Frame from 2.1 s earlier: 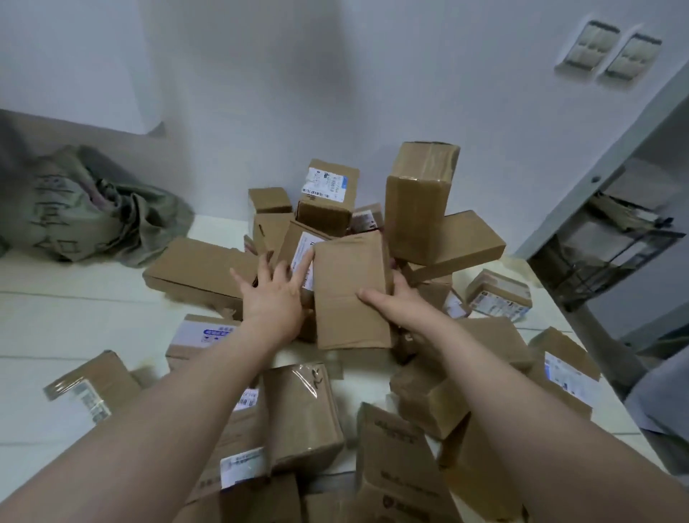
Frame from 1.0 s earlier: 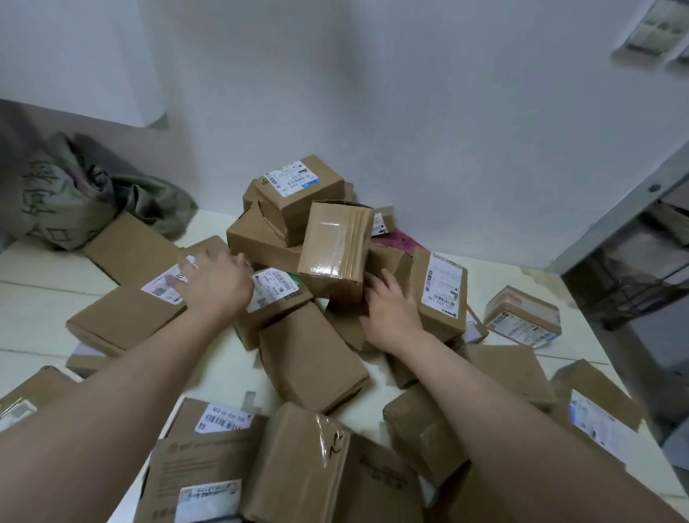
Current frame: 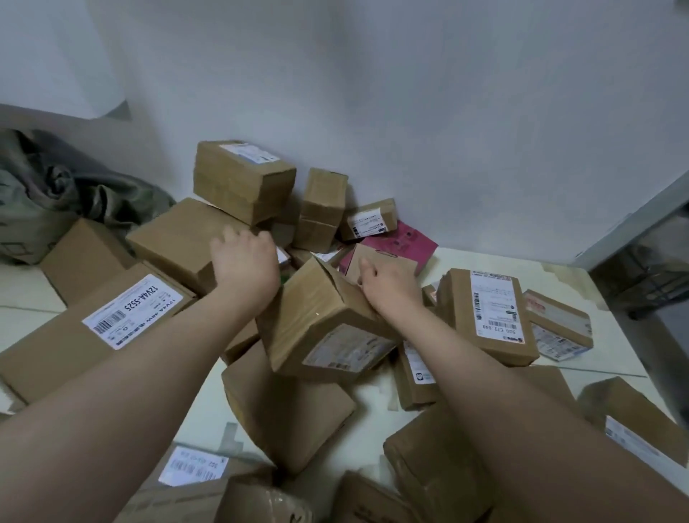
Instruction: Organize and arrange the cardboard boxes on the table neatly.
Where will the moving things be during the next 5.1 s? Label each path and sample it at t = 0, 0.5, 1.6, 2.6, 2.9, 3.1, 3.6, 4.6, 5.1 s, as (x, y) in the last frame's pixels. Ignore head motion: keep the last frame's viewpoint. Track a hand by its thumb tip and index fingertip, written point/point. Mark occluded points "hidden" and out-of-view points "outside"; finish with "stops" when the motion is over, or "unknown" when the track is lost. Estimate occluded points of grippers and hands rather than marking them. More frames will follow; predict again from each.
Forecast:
wide plain brown box: (286, 410) (286, 410) (286, 410) (286, 410) (265, 442) (288, 416) (261, 400) (324, 414) (324, 414)
large taped brown box: (323, 321) (323, 321) (323, 321) (323, 321) (323, 321) (323, 321) (375, 397) (356, 351) (356, 351)
brown box with long white label: (488, 314) (488, 314) (488, 314) (488, 314) (488, 314) (488, 314) (488, 314) (554, 300) (553, 292)
small box with red-printed tape: (558, 326) (558, 326) (558, 326) (558, 326) (558, 326) (558, 326) (558, 326) (619, 332) (585, 336)
flat brown mailer box: (379, 267) (365, 289) (396, 314) (425, 313) stops
box wrapped in glossy tape: (441, 466) (441, 466) (441, 466) (441, 466) (441, 466) (441, 466) (449, 458) (421, 432) (421, 432)
flat box with dark printed text: (371, 501) (371, 501) (371, 501) (371, 501) (371, 501) outside outside stops
taped box marked 2280: (264, 505) (264, 505) (264, 505) (296, 488) (190, 431) (181, 380) (181, 380) hidden hidden
box with green tape: (240, 312) (240, 312) (231, 312) (261, 299) stops
chunky box with blue-marked label: (244, 180) (203, 170) (183, 172) (183, 172) (183, 172) (183, 172) (183, 172) hidden hidden
plain oblong brown box: (185, 239) (144, 236) (147, 238) (147, 238) (147, 238) (147, 238) (147, 238) hidden hidden
left hand: (263, 254)/(259, 245) (252, 255)/(253, 221) (290, 294)/(279, 268) (164, 415)/(145, 376) (227, 399)/(217, 359) (266, 488)/(272, 413) (344, 446)/(346, 380) (561, 343)/(545, 293) (589, 329)/(556, 273)
right hand: (363, 254)/(365, 278) (386, 253)/(406, 246) (427, 340)/(422, 298) (265, 441)/(303, 417) (245, 426)/(278, 390) outside/(288, 495) outside/(412, 460) (597, 351)/(592, 327) (598, 353)/(617, 320)

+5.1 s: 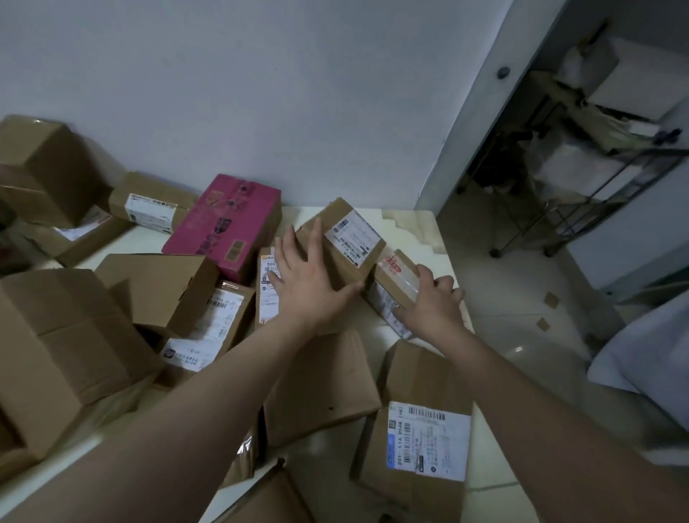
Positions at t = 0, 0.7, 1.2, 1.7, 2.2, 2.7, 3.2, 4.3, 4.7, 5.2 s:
brown box with long white label: (342, 242) (364, 218) (356, 215) (364, 209) stops
small box with red-printed tape: (398, 287) (432, 230) (410, 226) (420, 212) stops
brown box with blue-edged label: (420, 431) (420, 431) (420, 431) (420, 431) (421, 429) (440, 411) (444, 407) (451, 351) (438, 282) (442, 284)
brown box with label and handwriting: (321, 386) (321, 386) (321, 386) (321, 386) (327, 386) (331, 405) (362, 423) (379, 339) (368, 279) (370, 278)
left hand: (361, 281)/(316, 218) (364, 267)/(352, 222) (358, 251)/(347, 224) (374, 281)/(352, 235) (339, 423)/(327, 319) (315, 478)/(331, 365) (304, 450)/(349, 395) (361, 350)/(348, 340) (358, 299)/(338, 299) (360, 380)/(338, 349)
right hand: (395, 306)/(420, 264) (425, 254)/(438, 234) (427, 242)/(430, 231) (426, 286)/(435, 274) (408, 411)/(454, 379) (435, 490)/(437, 408) (442, 471)/(456, 427) (427, 402)/(463, 383) (451, 333)/(454, 309) (435, 401)/(445, 379)

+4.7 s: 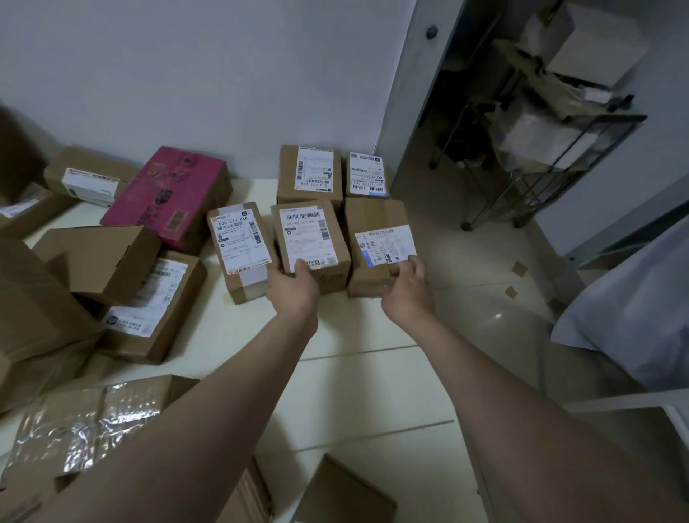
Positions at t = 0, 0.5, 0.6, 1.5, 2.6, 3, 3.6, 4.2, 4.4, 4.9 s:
pink box: (170, 197) (170, 197) (170, 197) (170, 197) (170, 197) (170, 197) (173, 184) (190, 198) (184, 205) (163, 190)
box with orange tape: (248, 496) (248, 496) (248, 496) (272, 426) (312, 354) (326, 340) stops
flat brown box with 001 label: (344, 494) (344, 494) (344, 494) (361, 472) (382, 358) (402, 344) stops
small narrow box with white label: (243, 249) (243, 249) (243, 249) (243, 249) (243, 249) (243, 249) (239, 237) (242, 228) (237, 224) (242, 205)
left hand: (296, 261)/(280, 264) (297, 335)/(279, 309) (295, 356)/(280, 323) (209, 437)/(219, 374) (284, 360)/(268, 334) (298, 305)/(263, 274) (179, 217)/(144, 169) (150, 193)/(154, 196) (117, 208)/(128, 197) (144, 187)/(111, 174)
right hand: (389, 290)/(393, 269) (371, 352)/(383, 333) (346, 396)/(361, 372) (341, 470)/(407, 438) (370, 399)/(393, 369) (371, 295)/(359, 286) (224, 268)/(243, 232) (203, 257)/(234, 223) (212, 240)/(241, 214) (208, 233)/(236, 206)

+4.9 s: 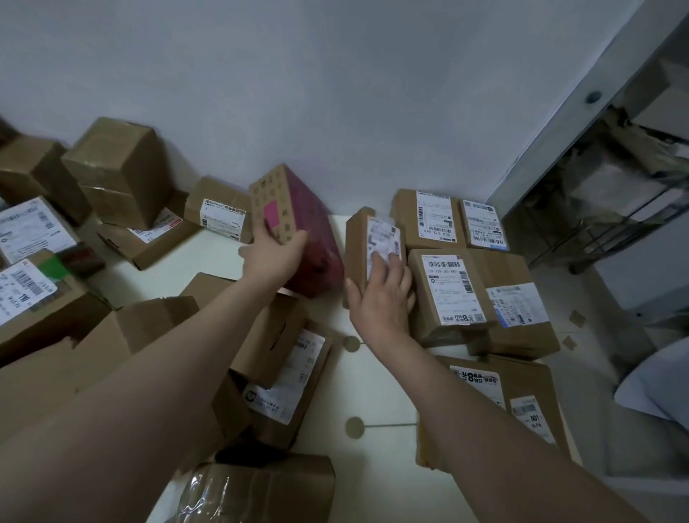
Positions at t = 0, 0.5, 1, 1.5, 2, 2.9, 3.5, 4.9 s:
pink box: (296, 229) (310, 238) (323, 237) (334, 231) stops
small narrow box with white label: (374, 250) (369, 242) (368, 241) (378, 236) stops
flat box with yellow-cornered label: (289, 383) (289, 383) (289, 383) (289, 383) (291, 404) (303, 387) (374, 377) (400, 364)
flat brown mailer box: (264, 334) (264, 334) (264, 334) (264, 334) (235, 349) (177, 346) (239, 353) (318, 378)
left hand: (304, 232)/(263, 213) (265, 248)/(256, 222) (325, 235)/(301, 223) (300, 266)/(270, 246) (270, 335)/(270, 313) (275, 366)/(251, 362) (270, 406)/(278, 340) (235, 360)/(214, 307)
right hand: (349, 280)/(375, 254) (359, 283)/(354, 243) (363, 287)/(368, 272) (329, 319)/(338, 313) (330, 360)/(343, 331) (291, 380)/(334, 341) (352, 397)/(366, 362) (315, 363)/(308, 340)

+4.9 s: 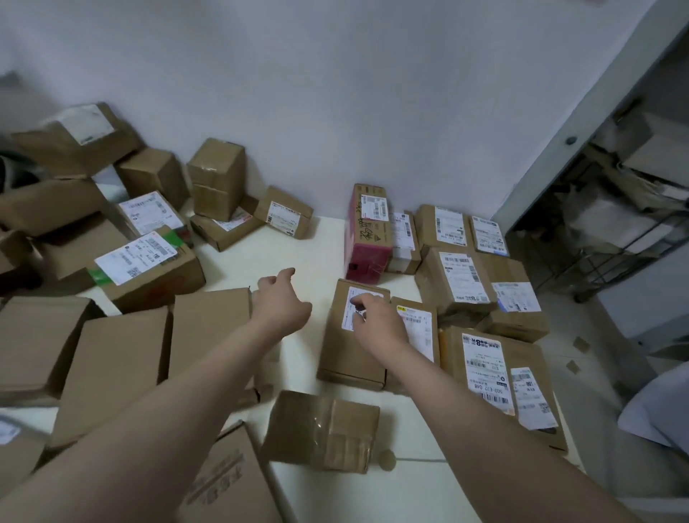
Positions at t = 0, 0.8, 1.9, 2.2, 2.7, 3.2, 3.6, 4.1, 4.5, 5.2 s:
large taped brown box: (212, 329) (212, 329) (212, 329) (212, 329) (212, 329) (212, 329) (212, 329) (212, 329) (221, 352) (279, 296)
tiny brown box with white label: (284, 212) (282, 208) (323, 243) (325, 247) (326, 242) (331, 227) stops
small tape-wrapped oblong box: (217, 178) (213, 167) (276, 235) (276, 224) (276, 234) (295, 215) stops
small flat box with red-marked label: (228, 224) (228, 224) (228, 224) (228, 224) (228, 224) (228, 224) (226, 215) (255, 219) stops
left hand: (303, 301)/(288, 266) (224, 192)/(181, 165) (306, 261)/(265, 228) (267, 220)/(268, 223) (280, 233)/(247, 220) (278, 239)/(273, 199) (233, 243)/(223, 218) (257, 251)/(243, 228) (223, 289)/(209, 280) (242, 275)/(242, 283)
right hand: (357, 311)/(351, 297) (282, 223)/(302, 198) (324, 246)/(316, 259) (326, 254)/(319, 265) (314, 252)/(319, 259) (315, 250)/(317, 246) (286, 264)/(278, 264) (290, 272)/(285, 273) (243, 297)/(245, 319) (290, 305)/(313, 300)

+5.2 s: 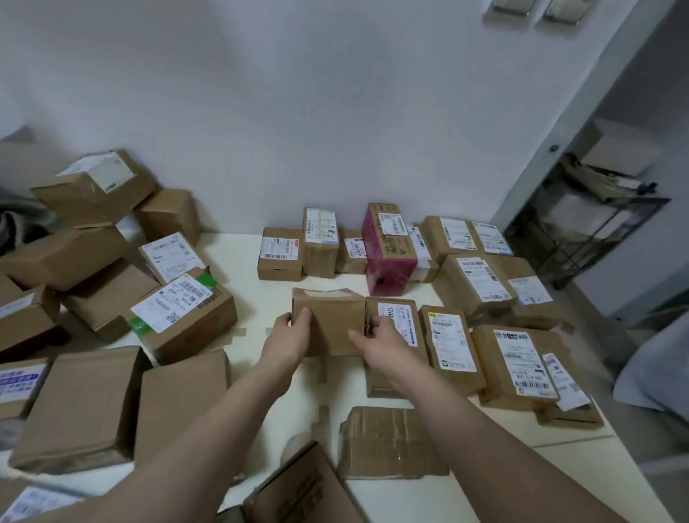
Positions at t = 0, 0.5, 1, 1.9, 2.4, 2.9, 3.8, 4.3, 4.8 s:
wide plain brown box: (181, 415) (181, 415) (181, 415) (181, 415) (181, 415) (181, 415) (181, 415) (181, 415) (197, 403)
box wrapped in glossy tape: (392, 442) (392, 442) (394, 435) (485, 498) (515, 505) (614, 482) (622, 501) stops
flat box with dark printed text: (301, 491) (301, 491) (301, 491) (380, 450) (414, 487) (530, 496) outside stops
taped box marked 2280: hidden hidden outside outside outside outside outside (466, 520) (467, 522)
left hand: (304, 305)/(295, 313) (326, 333)/(300, 314) (321, 400)/(296, 372) outside/(411, 469) outside/(419, 512) outside/(539, 510) outside (317, 483)/(274, 440) (227, 467)/(151, 445)
right hand: (350, 328)/(365, 321) (375, 357)/(380, 342) (397, 454)/(413, 388) outside/(506, 467) outside/(551, 484) outside/(620, 505) outside/(340, 516) outside/(483, 486) (299, 490)/(322, 458)

